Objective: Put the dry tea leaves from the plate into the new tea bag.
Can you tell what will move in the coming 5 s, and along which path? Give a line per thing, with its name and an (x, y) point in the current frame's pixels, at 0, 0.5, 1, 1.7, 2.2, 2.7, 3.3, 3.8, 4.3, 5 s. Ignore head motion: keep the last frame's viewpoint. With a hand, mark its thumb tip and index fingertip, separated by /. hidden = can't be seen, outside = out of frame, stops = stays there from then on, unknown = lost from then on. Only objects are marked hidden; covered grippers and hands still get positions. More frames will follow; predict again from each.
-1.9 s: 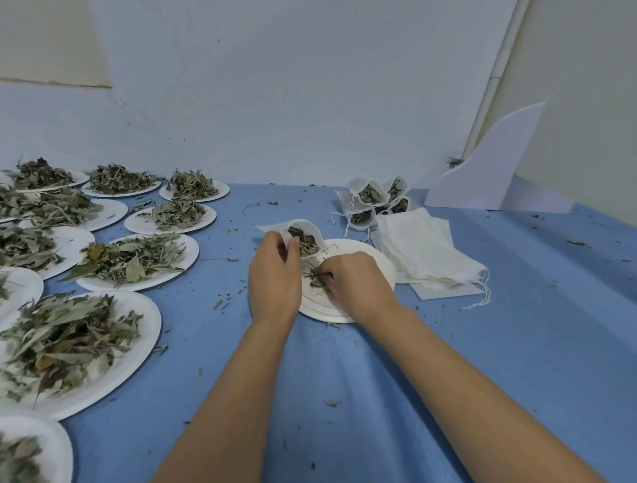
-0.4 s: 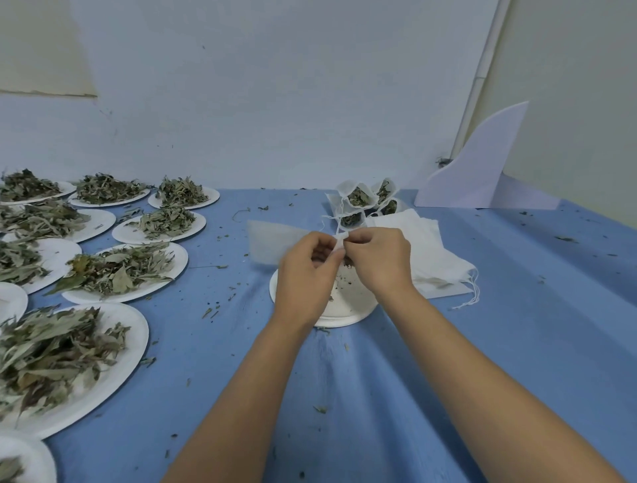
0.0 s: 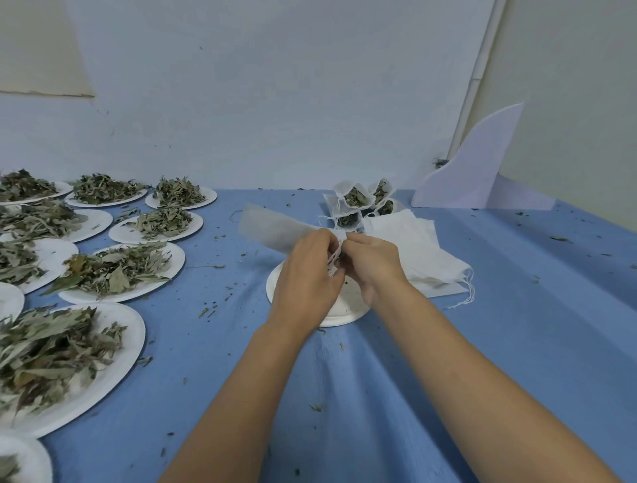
white drawstring tea bag: (289, 232) (269, 226) (297, 232) (282, 236) (271, 235) (259, 230) (260, 233) (265, 235) (267, 236) (288, 232)
white paper plate with crumbs: (345, 295) (345, 295) (345, 295) (345, 295) (304, 284) (333, 274) (310, 284) (314, 270) (308, 273) (337, 284)
left hand: (340, 263)/(336, 255) (307, 248)/(308, 246) (286, 236)/(283, 234) (264, 233)/(261, 241) (250, 231)/(250, 237) (242, 227)/(240, 235) (245, 231)/(243, 239) (249, 235)/(247, 241) (254, 237)/(252, 244) (294, 233)/(288, 237)
right hand: (340, 258)/(329, 250) (319, 240)/(307, 248) (312, 234)/(312, 237) (316, 291)/(310, 274) (303, 275)/(291, 273) (266, 298)/(257, 294) (314, 274)/(301, 271) (311, 303)/(284, 299) (311, 292)/(296, 293) (306, 230)/(301, 245)

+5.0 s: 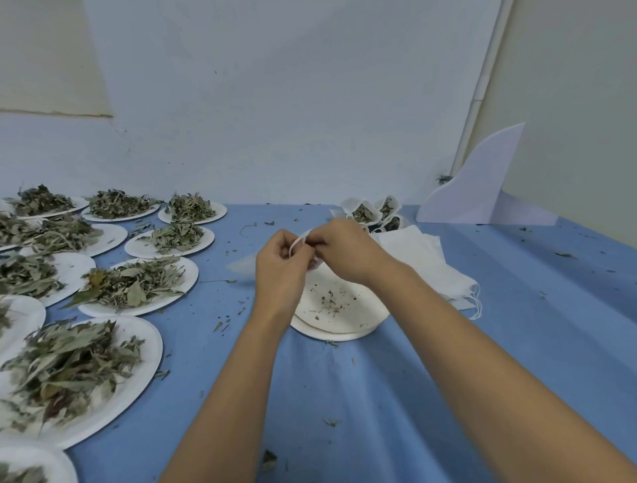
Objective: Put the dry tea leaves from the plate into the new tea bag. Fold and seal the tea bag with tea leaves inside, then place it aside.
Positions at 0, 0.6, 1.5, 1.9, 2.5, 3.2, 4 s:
white drawstring tea bag: (301, 249) (303, 228) (342, 190) (373, 195) stops
white drawstring tea bag: (422, 261) (422, 261) (422, 261) (422, 261) (422, 261) (410, 252) (386, 251)
left hand: (306, 250)/(301, 254) (288, 222)/(284, 212) (336, 202)/(338, 202) (358, 187)/(351, 189) (328, 210)/(337, 206) (321, 250)/(335, 238) (317, 260)/(333, 248)
right hand: (318, 247)/(313, 262) (317, 239)/(310, 202) (372, 212)/(353, 204) (389, 195)/(384, 205) (400, 205)/(396, 216) (406, 281)/(412, 285) (407, 273)/(392, 263)

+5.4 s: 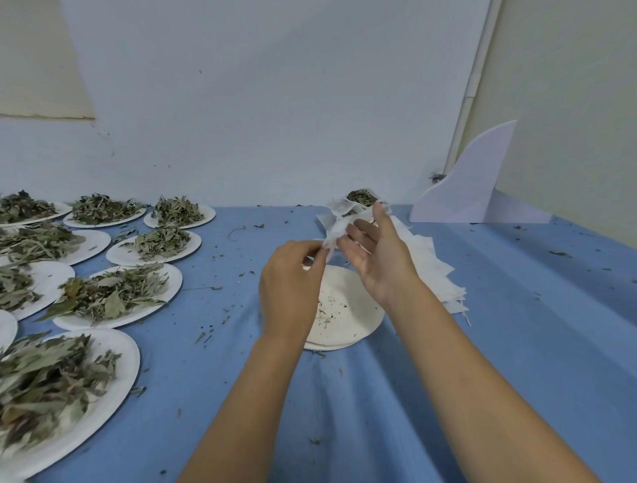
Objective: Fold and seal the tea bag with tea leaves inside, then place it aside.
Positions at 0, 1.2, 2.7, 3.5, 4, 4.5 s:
white drawstring tea bag: (348, 227) (309, 228) (330, 237) (329, 235) (301, 226) (160, 165)
left hand: (325, 247)/(325, 247) (301, 233)/(302, 229) (307, 262)/(319, 257) (317, 250)/(322, 255) (293, 228)/(300, 233) (156, 168)/(163, 173)
right hand: (367, 205)/(350, 217) (328, 240)/(310, 235) (322, 258)/(341, 242) (325, 260)/(342, 243) (302, 247)/(303, 236) (224, 205)/(221, 207)

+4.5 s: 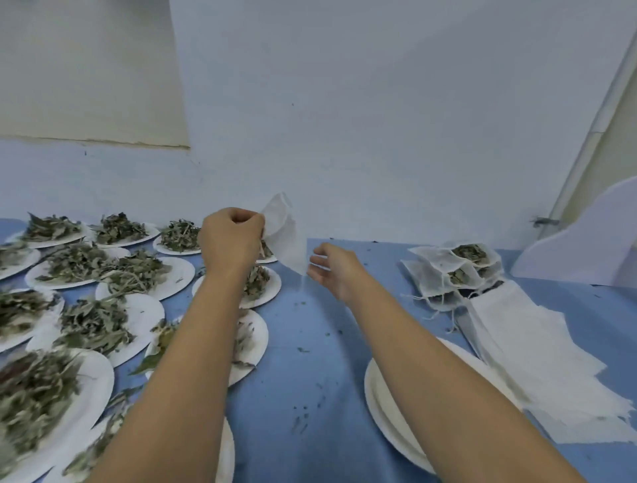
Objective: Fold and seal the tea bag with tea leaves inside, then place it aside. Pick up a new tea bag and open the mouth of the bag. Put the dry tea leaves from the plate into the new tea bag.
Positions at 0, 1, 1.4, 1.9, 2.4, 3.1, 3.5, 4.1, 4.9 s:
white drawstring tea bag: (283, 233) (224, 199) (222, 205) (242, 212) (263, 195) (401, 272) (404, 296) (359, 318) (389, 312)
small white paper plate: (270, 258) (260, 254) (263, 251) (299, 265) (328, 278) (454, 383) (457, 398) (466, 411) (443, 419)
bunch of dry tea leaves: (264, 249) (249, 242) (256, 242) (292, 252) (320, 259) (448, 359) (451, 374) (457, 387) (436, 388)
white paper plate with crumbs: (400, 393) (400, 393) (400, 393) (400, 393) (400, 393) (400, 393) (400, 393) (400, 393) (449, 459)
left hand: (258, 217)/(267, 225) (212, 205)/(216, 201) (210, 213)/(214, 208) (227, 215)/(231, 210) (247, 198)/(252, 193) (365, 261)/(374, 260) (369, 284)/(381, 287) (333, 327)/(331, 328) (367, 332)/(368, 333)
right hand: (314, 251)/(311, 253) (279, 251)/(278, 247) (284, 250)/(285, 246) (317, 267)/(325, 262) (359, 278)/(363, 271) (512, 369)/(514, 357) (509, 368)/(503, 359) (531, 369)/(515, 340) (484, 362)/(473, 342)

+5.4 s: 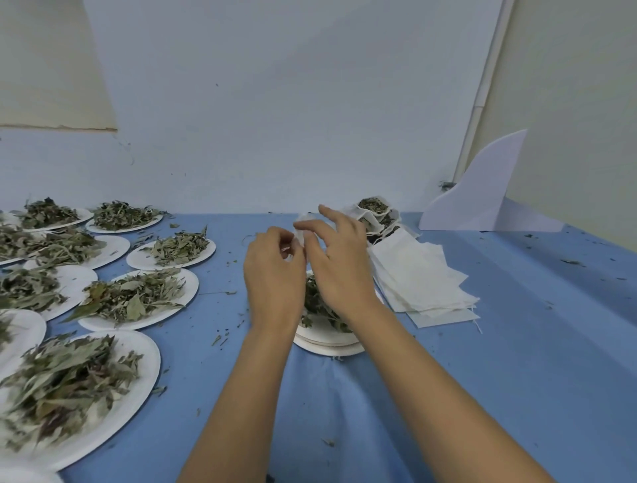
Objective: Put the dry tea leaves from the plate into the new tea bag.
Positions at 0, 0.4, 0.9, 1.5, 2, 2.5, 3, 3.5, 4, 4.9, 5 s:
white drawstring tea bag: (306, 224) (307, 247) (295, 249) (297, 245) (280, 239) (281, 242) (285, 244) (290, 249) (292, 252) (301, 250) (299, 249)
bunch of dry tea leaves: (316, 302) (316, 302) (316, 302) (313, 290) (303, 297) (321, 289) (324, 293) (324, 290) (326, 286) (334, 282) (332, 283)
left hand: (294, 236)/(297, 239) (295, 250)/(298, 251) (275, 242)/(279, 243) (281, 241)/(283, 244) (263, 243)/(264, 244) (266, 245)/(269, 246) (274, 244)/(277, 245) (282, 252)/(285, 252) (286, 255)/(290, 257) (305, 264)/(312, 266) (304, 265)/(311, 267)
right hand: (306, 232)/(292, 224) (308, 261)/(309, 248) (311, 247)/(314, 235) (289, 284)/(297, 273) (283, 291)/(279, 278) (300, 284)/(317, 247) (315, 304)/(337, 262) (332, 303)/(326, 289) (348, 286)/(335, 275) (344, 277)/(333, 262) (343, 279)/(332, 263)

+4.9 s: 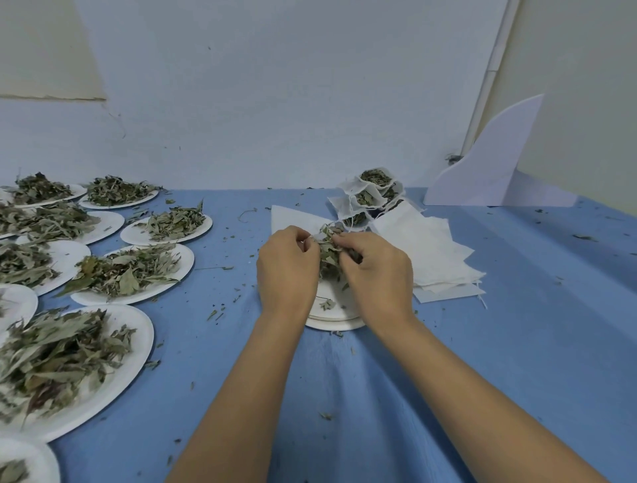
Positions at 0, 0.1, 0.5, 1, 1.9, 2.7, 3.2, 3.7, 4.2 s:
white drawstring tea bag: (299, 222) (297, 222) (286, 223) (303, 222) (303, 221) (310, 209) (298, 208) (317, 220) (328, 223)
bunch of dry tea leaves: (332, 255) (330, 255) (326, 259) (335, 264) (340, 263) (353, 272) (348, 263) (333, 261) (336, 266)
left hand: (303, 237)/(310, 239) (302, 238)/(309, 240) (304, 236)/(309, 235) (316, 238)/(326, 235) (320, 236)/(332, 236) (351, 255)/(360, 235) (352, 254)/(340, 226) (332, 243)/(321, 228) (331, 249)/(324, 233)
right hand: (344, 250)/(332, 234) (343, 252)/(331, 236) (319, 254)/(319, 234) (336, 249)/(332, 237) (340, 243)/(341, 231) (357, 244)/(348, 234) (354, 242)/(338, 230) (338, 243)/(338, 215) (341, 235)/(339, 234)

